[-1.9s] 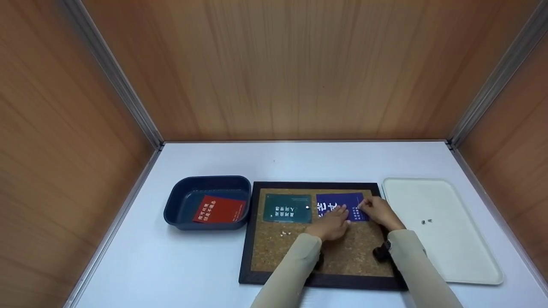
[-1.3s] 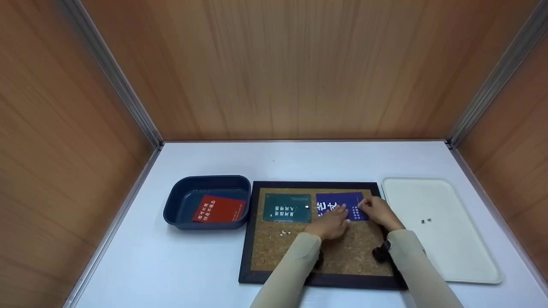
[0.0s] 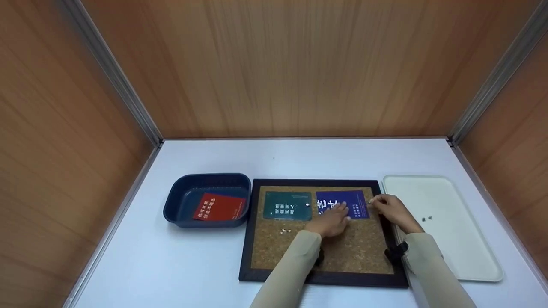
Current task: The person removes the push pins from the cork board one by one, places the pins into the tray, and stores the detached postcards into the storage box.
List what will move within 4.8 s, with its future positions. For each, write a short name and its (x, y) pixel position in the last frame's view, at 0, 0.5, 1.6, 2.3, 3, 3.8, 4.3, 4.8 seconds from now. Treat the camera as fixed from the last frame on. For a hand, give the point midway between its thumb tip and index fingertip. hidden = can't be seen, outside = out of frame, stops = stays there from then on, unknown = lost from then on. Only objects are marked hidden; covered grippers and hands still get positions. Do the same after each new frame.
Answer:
metal push pin: (369, 202) (379, 201) (403, 204) (421, 210) (427, 216) stops
right hand: (367, 202) (377, 201) (400, 203) (419, 209) (425, 217) stops

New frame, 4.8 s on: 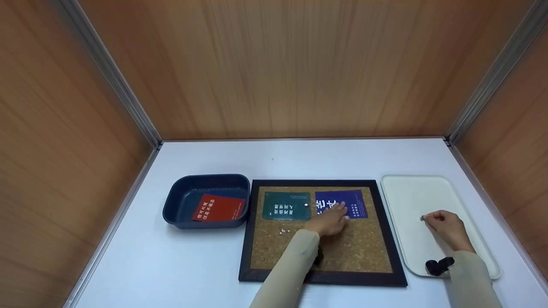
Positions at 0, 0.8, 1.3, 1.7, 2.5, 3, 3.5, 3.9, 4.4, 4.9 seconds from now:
right hand: (421, 219) (421, 215) (417, 205) (410, 199) (389, 193) (376, 194) (369, 194) stops

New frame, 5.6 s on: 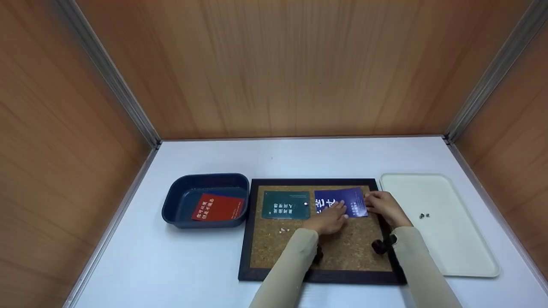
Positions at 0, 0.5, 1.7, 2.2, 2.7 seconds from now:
left hand: (344, 211) (344, 211) (334, 202) (305, 187) unknown

